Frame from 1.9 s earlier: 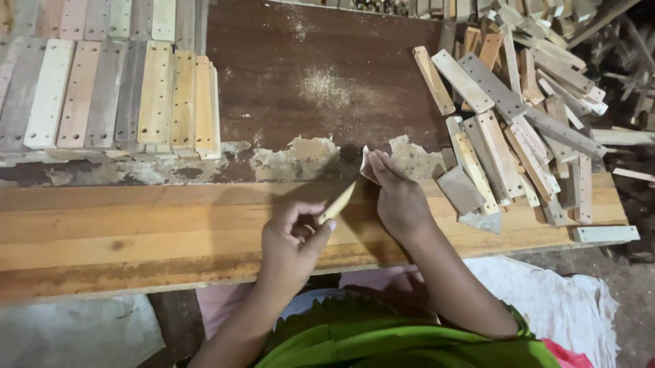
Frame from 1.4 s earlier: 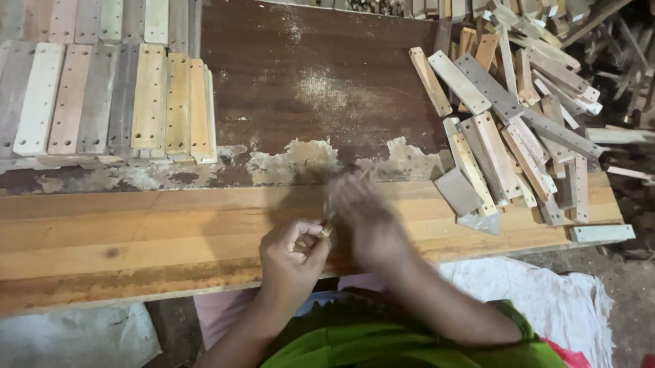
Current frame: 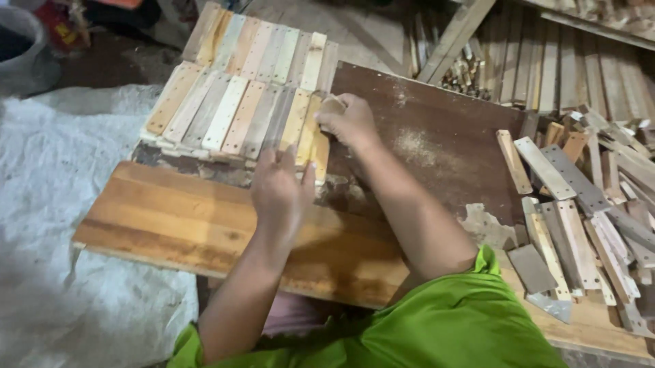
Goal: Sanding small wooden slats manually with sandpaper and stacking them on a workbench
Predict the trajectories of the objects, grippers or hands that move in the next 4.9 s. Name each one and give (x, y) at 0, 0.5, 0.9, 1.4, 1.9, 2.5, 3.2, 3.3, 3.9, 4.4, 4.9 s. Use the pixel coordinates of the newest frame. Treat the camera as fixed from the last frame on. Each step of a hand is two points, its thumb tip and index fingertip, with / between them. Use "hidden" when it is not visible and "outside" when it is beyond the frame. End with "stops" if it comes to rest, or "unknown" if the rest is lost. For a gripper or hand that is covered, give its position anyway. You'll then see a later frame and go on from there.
folded sandpaper piece: (331, 108) (443, 188) (487, 241) (492, 242) (499, 245) (508, 243) (389, 256) (422, 228) (420, 224) (377, 251) (402, 229)
pale cream wooden slat: (545, 168) (545, 168) (545, 168) (555, 164) (545, 163) (506, 181) (428, 238) (422, 244) (417, 241) (423, 239) (417, 238)
left hand: (311, 165)/(292, 150) (377, 188)/(374, 165) (534, 194)/(555, 181) (552, 184)/(578, 180) (566, 192)/(567, 183) (512, 203)/(504, 176) (397, 269)/(396, 248) (405, 272)/(397, 249) (400, 267)/(393, 248) (393, 269)/(390, 255) (395, 265)/(391, 249)
right hand: (319, 118)/(329, 106) (431, 197)/(435, 165) (482, 248)/(487, 234) (487, 249)/(492, 236) (487, 249)/(492, 236) (508, 251)/(512, 245) (406, 280)/(395, 250) (424, 257)/(412, 227) (427, 266)/(415, 226) (390, 277)/(379, 243) (405, 269)/(401, 231)

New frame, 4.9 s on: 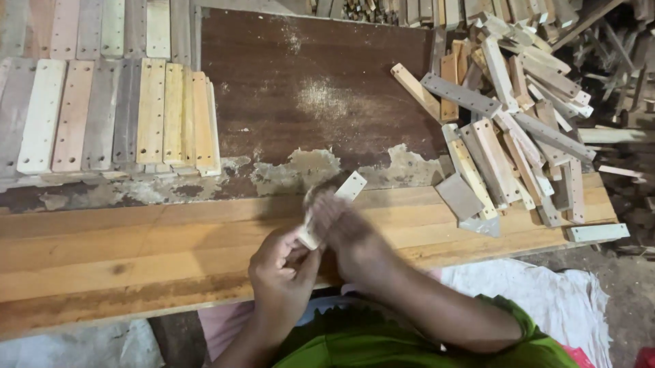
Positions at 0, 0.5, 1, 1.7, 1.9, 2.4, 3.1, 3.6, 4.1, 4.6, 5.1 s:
folded sandpaper piece: (317, 202) (356, 178) (350, 180) (361, 167) (336, 197) (300, 237) (359, 168) (361, 175) stops
left hand: (315, 246)/(306, 231) (319, 246)/(305, 225) (315, 250)/(304, 227) (320, 244)/(313, 225) (315, 246)/(312, 239) (308, 251)/(309, 250) (320, 249)/(316, 232) (321, 247)/(316, 229) (324, 246)/(309, 218) stops
right hand: (331, 244)/(317, 205) (367, 214)/(351, 181) (365, 220)/(345, 187) (384, 187)/(366, 159) (371, 225)/(338, 186) (323, 240)/(303, 233) (381, 188)/(363, 163) (382, 189)/(365, 168) (376, 189)/(361, 172) stops

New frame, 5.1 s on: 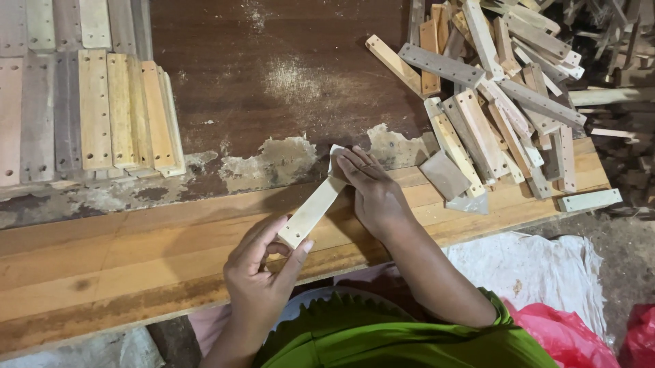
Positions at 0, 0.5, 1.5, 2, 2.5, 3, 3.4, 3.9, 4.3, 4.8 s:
folded sandpaper piece: (338, 164) (303, 198) (328, 156) (298, 197) (284, 215) (331, 153) (338, 147) (344, 152) (262, 161) outside
pale cream wooden slat: (311, 211) (314, 206) (305, 208) (308, 200) (304, 201) (305, 206) (313, 206) (294, 212) (194, 175) outside
left hand: (306, 243)/(287, 218) (304, 247)/(283, 219) (302, 244)/(281, 217) (295, 246)/(279, 219) (289, 246)/(277, 217) (298, 240)/(287, 223) (298, 245)/(295, 233) (280, 241)/(271, 219) (210, 217)/(188, 204) outside
right hand: (361, 177)/(340, 157) (353, 224)/(307, 198) (353, 190)/(325, 157) (335, 226)/(305, 196) (320, 238)/(293, 213) (353, 190)/(325, 167) (351, 179)/(329, 161) (358, 161)/(342, 147) (223, 138)/(229, 109) outside

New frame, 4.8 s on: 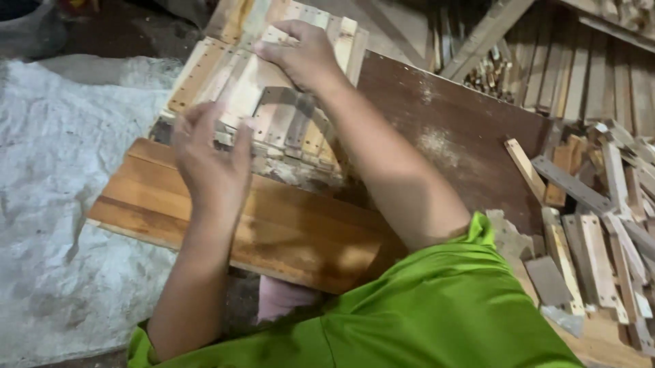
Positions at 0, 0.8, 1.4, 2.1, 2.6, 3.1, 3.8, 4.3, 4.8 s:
folded sandpaper piece: (273, 74) (379, 146) (523, 264) (535, 263) (443, 241) (465, 229) (438, 236) (459, 235) (466, 230)
pale cream wooden slat: (249, 87) (210, 75) stops
peach wooden slat: (526, 171) (526, 171) (526, 171) (481, 243) (455, 250) (446, 255) (447, 253) (445, 255) (444, 250)
left hand: (246, 120)/(229, 108) (295, 123)/(278, 100) (519, 170)/(541, 145) (475, 250)/(482, 240) (440, 276)/(431, 261) (439, 276)/(420, 240) (436, 280)/(421, 238) (441, 278)/(423, 235) (434, 276)/(419, 232)
right hand: (257, 48)/(275, 24) (380, 147)/(393, 97) (508, 268)/(512, 257) (533, 267)/(539, 250) (447, 285)/(430, 255) (476, 254)/(465, 224) (448, 283)/(429, 245) (485, 251)/(462, 226) (465, 273)/(453, 232)

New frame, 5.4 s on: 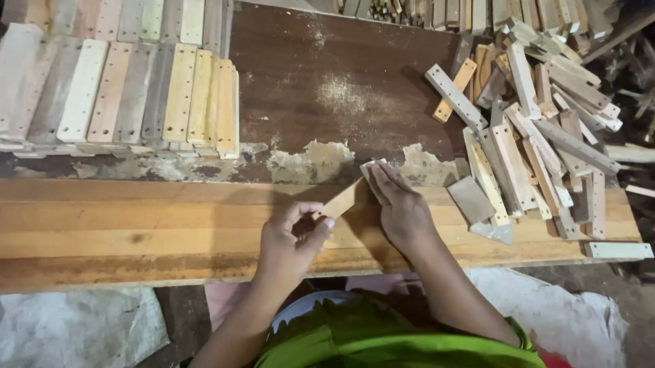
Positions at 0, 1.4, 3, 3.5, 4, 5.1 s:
folded sandpaper piece: (374, 177) (381, 202) (326, 232) (376, 191) (341, 210) (87, 67)
peach wooden slat: (342, 200) (345, 221) (351, 211) (345, 211) (352, 203) (25, 85)
left hand: (329, 226)/(320, 210) (338, 247)/(326, 233) (327, 249)/(301, 205) (330, 241)/(320, 227) (323, 245)/(318, 248) (11, 125)/outside
right hand: (385, 198)/(371, 167) (392, 212)/(381, 192) (343, 252)/(331, 228) (384, 211)/(368, 186) (359, 240)/(339, 215) (41, 41)/(57, 15)

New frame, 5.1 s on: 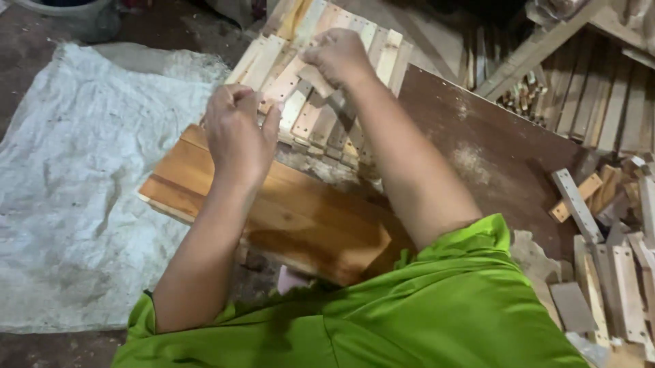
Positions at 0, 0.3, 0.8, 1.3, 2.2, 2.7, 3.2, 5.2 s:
folded sandpaper piece: (315, 80) (293, 78) (343, 113) (537, 269) (560, 292) (470, 263) (509, 259) (451, 268)
peach wooden slat: (286, 81) (269, 82) (273, 78) stops
grey wooden slat: (577, 205) (577, 205) (577, 205) (577, 205) (525, 247) (475, 269) (472, 271) (472, 261)
left hand: (277, 106)/(259, 100) (266, 102)/(254, 90) (268, 105)/(255, 84) (506, 225)/(533, 196) (512, 258)/(526, 230) (461, 292)/(456, 270) (463, 293)/(447, 261) (455, 286)/(450, 251)
right hand: (304, 55)/(316, 41) (280, 59)/(291, 51) (327, 86)/(331, 66) (534, 269)/(558, 240) (558, 288)/(565, 276) (467, 289)/(465, 260) (498, 272)/(492, 247) (446, 303)/(444, 256)

